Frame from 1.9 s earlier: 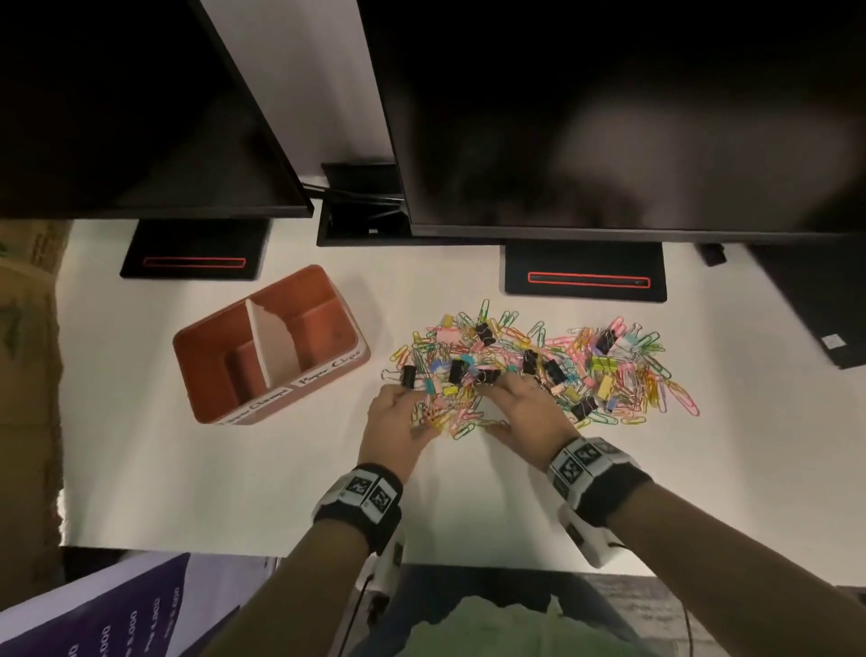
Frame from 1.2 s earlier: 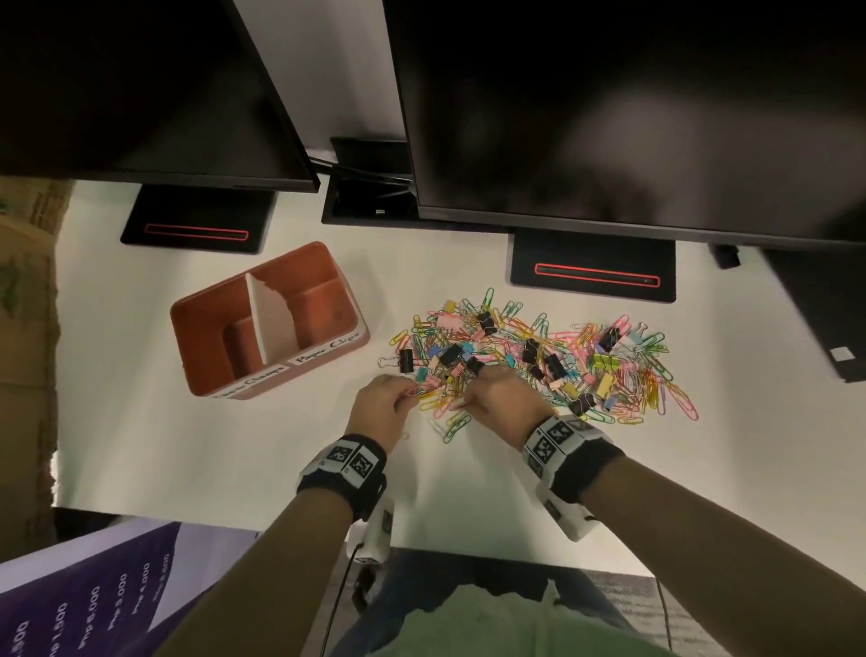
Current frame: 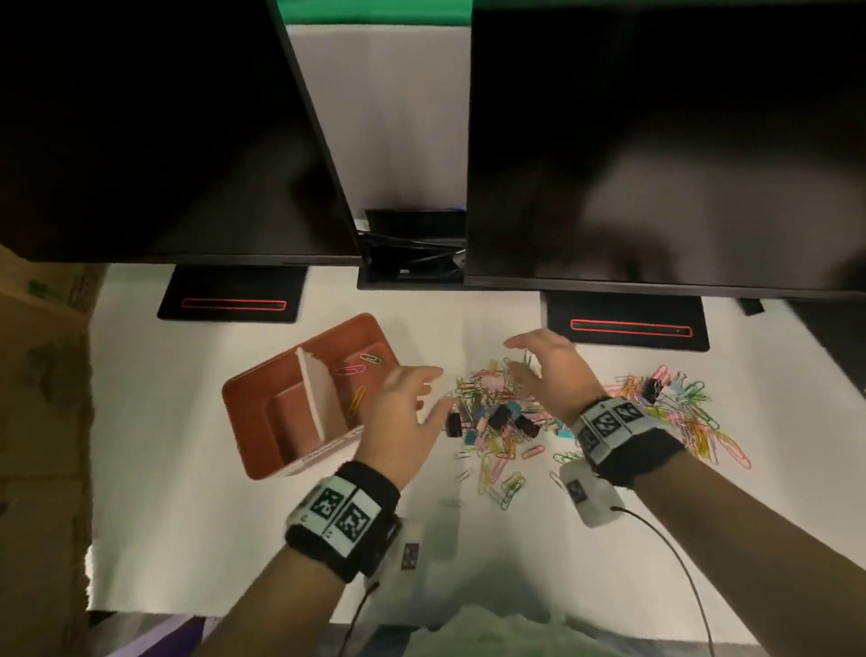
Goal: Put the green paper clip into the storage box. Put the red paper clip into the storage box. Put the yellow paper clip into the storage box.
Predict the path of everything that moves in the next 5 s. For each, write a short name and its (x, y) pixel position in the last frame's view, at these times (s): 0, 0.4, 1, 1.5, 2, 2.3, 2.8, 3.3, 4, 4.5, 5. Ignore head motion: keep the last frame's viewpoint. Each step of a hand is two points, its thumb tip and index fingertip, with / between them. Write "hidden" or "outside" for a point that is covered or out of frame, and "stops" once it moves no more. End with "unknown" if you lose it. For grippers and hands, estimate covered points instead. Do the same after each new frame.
black binder clip: (453, 424) (453, 424) (453, 424) (453, 424) (453, 424) (453, 424) (453, 424) (453, 424) (453, 424) (450, 439) (447, 450)
green paper clip: hidden hidden (481, 403) (474, 391) (342, 373) hidden hidden hidden hidden hidden hidden
yellow paper clip: hidden hidden hidden (520, 373) (369, 357) hidden hidden hidden hidden hidden hidden
green paper clip: hidden hidden hidden hidden hidden hidden hidden (468, 409) (440, 368) (338, 355) hidden
left hand: (449, 397)/(444, 367) (479, 392)/(466, 362) (484, 417)/(479, 397) (481, 396)/(480, 393) (358, 378)/(346, 361) (454, 409)/(451, 390) (467, 426)/(463, 398) (467, 413)/(463, 412) (445, 385)/(446, 380) (341, 370)/(335, 353) (451, 469)/(453, 430)
right hand: (512, 365)/(505, 345) (508, 365)/(502, 345) (529, 396)/(522, 394) (531, 368)/(525, 368) (370, 363)/(365, 343) (476, 359)/(465, 347) (503, 388)/(496, 369) (515, 401)/(494, 380) (511, 387)/(502, 392) (354, 362)/(345, 348) (487, 414)/(472, 388)

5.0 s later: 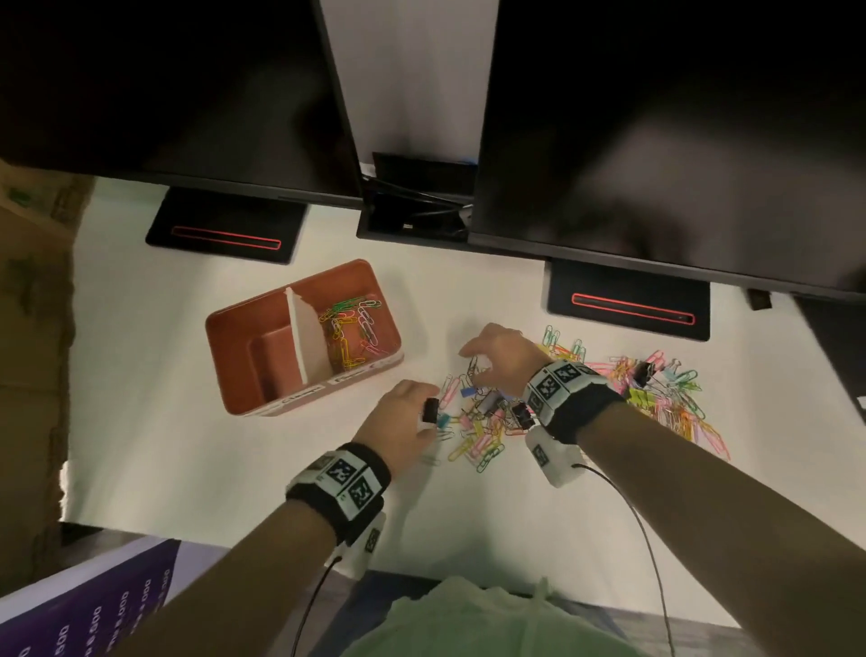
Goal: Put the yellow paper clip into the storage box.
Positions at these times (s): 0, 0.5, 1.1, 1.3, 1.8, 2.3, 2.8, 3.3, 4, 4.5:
black binder clip: (430, 409) (442, 373) (441, 356) stops
left hand: (432, 427)/(439, 390) (430, 388)/(448, 354) (456, 386)/(453, 380) (454, 387)/(455, 385) (424, 412)/(422, 401) (447, 425)/(445, 423) (439, 423)/(444, 422) (449, 411)/(451, 406) (440, 419)/(447, 405) (335, 332)/(335, 303)
right hand: (475, 378)/(463, 351) (512, 341)/(502, 327) (504, 349)/(496, 339) (501, 365)/(468, 352) (492, 376)/(485, 374) (495, 379)/(486, 375) (497, 381)/(480, 376) (495, 379)/(488, 381) (491, 367)/(489, 370) (365, 324)/(348, 298)

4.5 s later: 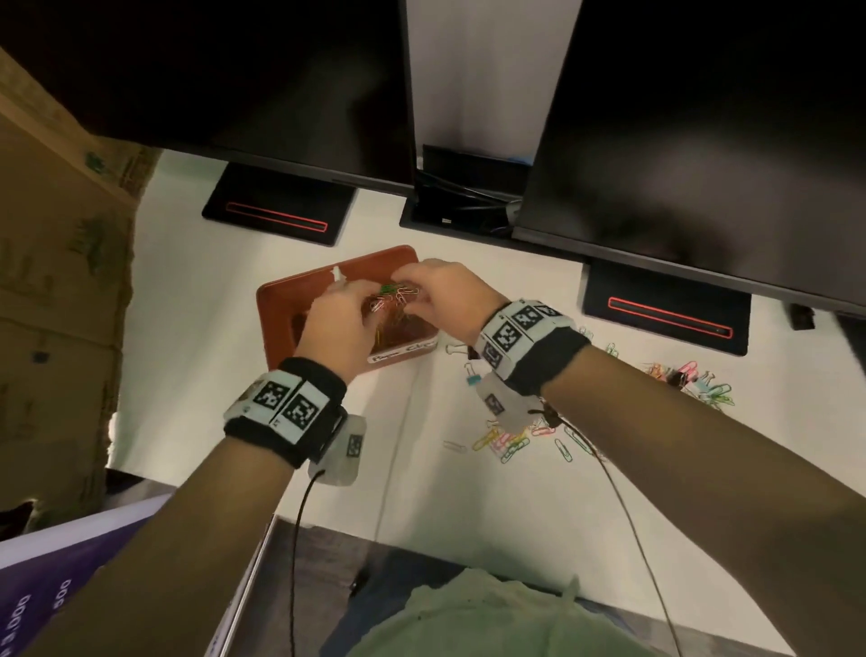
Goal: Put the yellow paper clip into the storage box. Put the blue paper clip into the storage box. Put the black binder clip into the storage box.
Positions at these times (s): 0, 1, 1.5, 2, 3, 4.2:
pink paper clips: hidden hidden (496, 423) (495, 419) (406, 298) hidden
yellow paper clip: hidden hidden hidden (529, 415) (443, 333) hidden
left hand: (379, 309)/(381, 282) (499, 405)/(492, 376) (482, 424)/(486, 409) (487, 422)/(487, 409) (395, 310)/(393, 300) (464, 425)/(461, 424)
right hand: (408, 304)/(393, 278) (538, 390)/(535, 363) (541, 439)/(524, 395) (538, 418)/(533, 409) (460, 337)/(457, 335) (510, 401)/(515, 396)

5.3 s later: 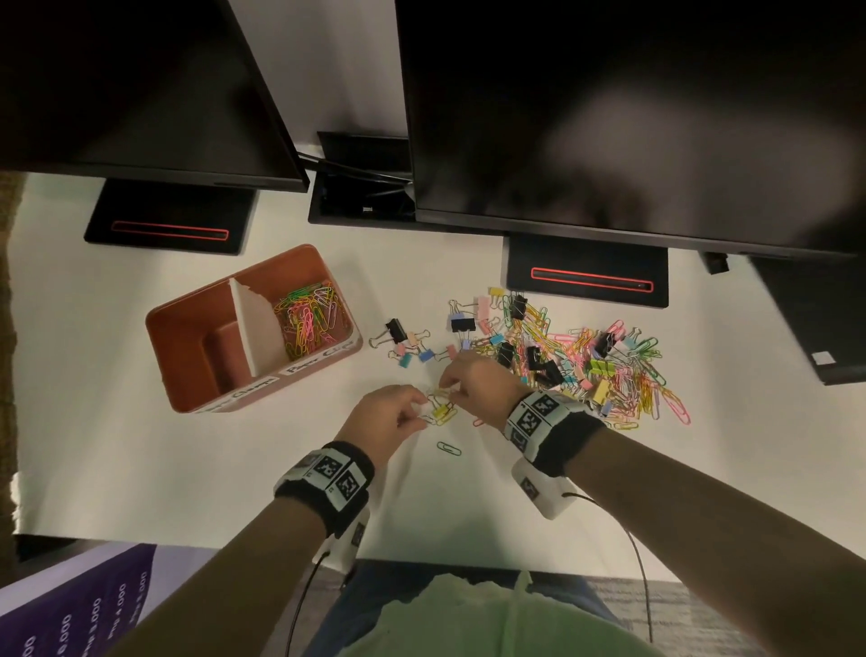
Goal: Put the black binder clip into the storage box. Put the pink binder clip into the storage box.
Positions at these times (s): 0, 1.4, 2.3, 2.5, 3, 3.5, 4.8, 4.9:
yellow paper clip: hidden (445, 420) (436, 402) (435, 402) (442, 406) (310, 293) hidden hidden
left hand: (424, 420)/(424, 404) (414, 390)/(413, 380) (405, 391)/(400, 378) (401, 386)/(398, 383) (399, 384)/(398, 383) (282, 309)/(278, 281) (441, 371)/(453, 342) (457, 369)/(465, 346)
right hand: (455, 390)/(443, 384) (451, 416)/(450, 416) (447, 396)/(432, 393) (439, 397)/(440, 397) (448, 400)/(444, 400) (309, 307)/(305, 281) (511, 360)/(503, 341) (513, 362)/(507, 352)

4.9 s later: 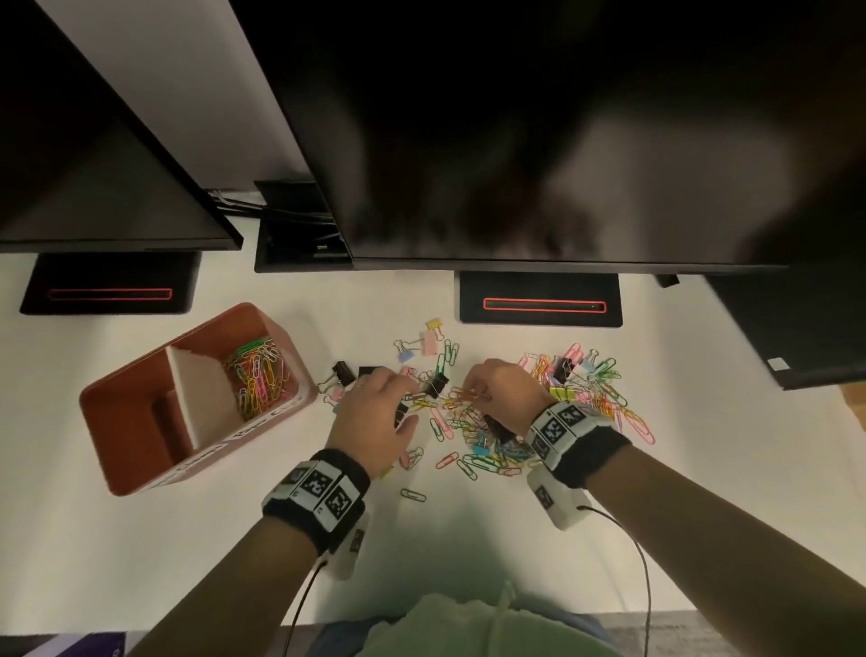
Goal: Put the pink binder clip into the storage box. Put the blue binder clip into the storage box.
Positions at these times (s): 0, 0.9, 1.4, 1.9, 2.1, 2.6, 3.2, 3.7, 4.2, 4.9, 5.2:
black binder clip: (436, 385) (436, 385) (436, 385) (436, 385) (436, 385) (434, 369) (405, 358) stops
orange paper clip: hidden (449, 403) (368, 364) hidden hidden hidden hidden hidden hidden hidden hidden
green paper clips: hidden hidden hidden hidden hidden (462, 373) (482, 368) (474, 362) (466, 357) (473, 409) (470, 407)
left hand: (413, 414)/(419, 389) (418, 405)/(423, 396) (316, 362)/(320, 352) (233, 367)/(237, 337) (356, 376)/(357, 346) (437, 370)/(434, 357) (443, 394)/(439, 368) (435, 385)/(441, 381) (431, 432)/(447, 411) (436, 417)/(433, 401) (417, 434)/(431, 398)
right hand: (472, 399)/(465, 388) (456, 403)/(457, 402) (378, 371)/(375, 365) (273, 356)/(272, 346) (429, 347)/(416, 334) (477, 361)/(461, 358) (471, 378)/(466, 379) (474, 389)/(463, 394) (474, 360)/(469, 340) (485, 419)/(476, 403) (480, 407)/(477, 400)

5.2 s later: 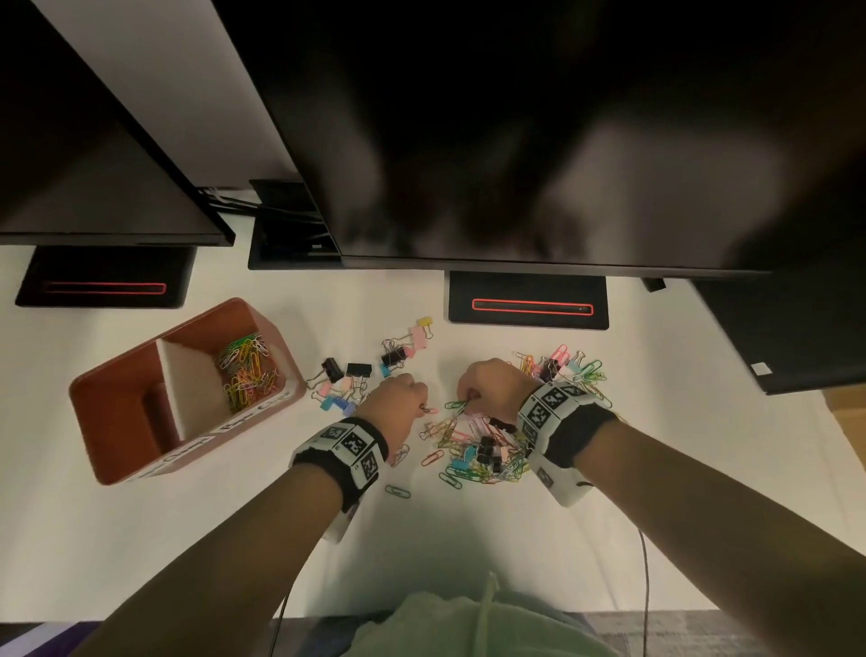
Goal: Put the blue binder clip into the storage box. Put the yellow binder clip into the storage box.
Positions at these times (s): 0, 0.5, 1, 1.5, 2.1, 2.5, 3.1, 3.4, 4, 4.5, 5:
black binder clip: (373, 411) (373, 411) (373, 411) (373, 411) (385, 391) (410, 366) (450, 333) (450, 336) (450, 336) (450, 336) hidden
green paper clips: (456, 405) (339, 358) (211, 357) hidden hidden hidden hidden hidden hidden hidden hidden
yellow paper clips: hidden hidden hidden hidden hidden (405, 405) (405, 405) (405, 405) (416, 398) (405, 398) (279, 355)
left hand: (403, 432)/(418, 396) (257, 355)/(257, 356) (195, 386)/(205, 361) (354, 427)/(360, 394) (336, 441)/(338, 414) (361, 409)/(352, 399) (371, 414)/(373, 413) (403, 428)/(402, 431) (405, 400)/(408, 393) (395, 396)/(395, 392) (278, 367)/(277, 370)
right hand: (466, 405)/(463, 399) (348, 364)/(347, 356) (218, 357)/(220, 337) (397, 412)/(387, 390) (374, 408)/(371, 385) (401, 383)/(391, 356) (440, 348)/(434, 323) (455, 376)/(454, 351) (449, 439)/(447, 441) (448, 424)/(441, 424) (411, 390)/(408, 393)

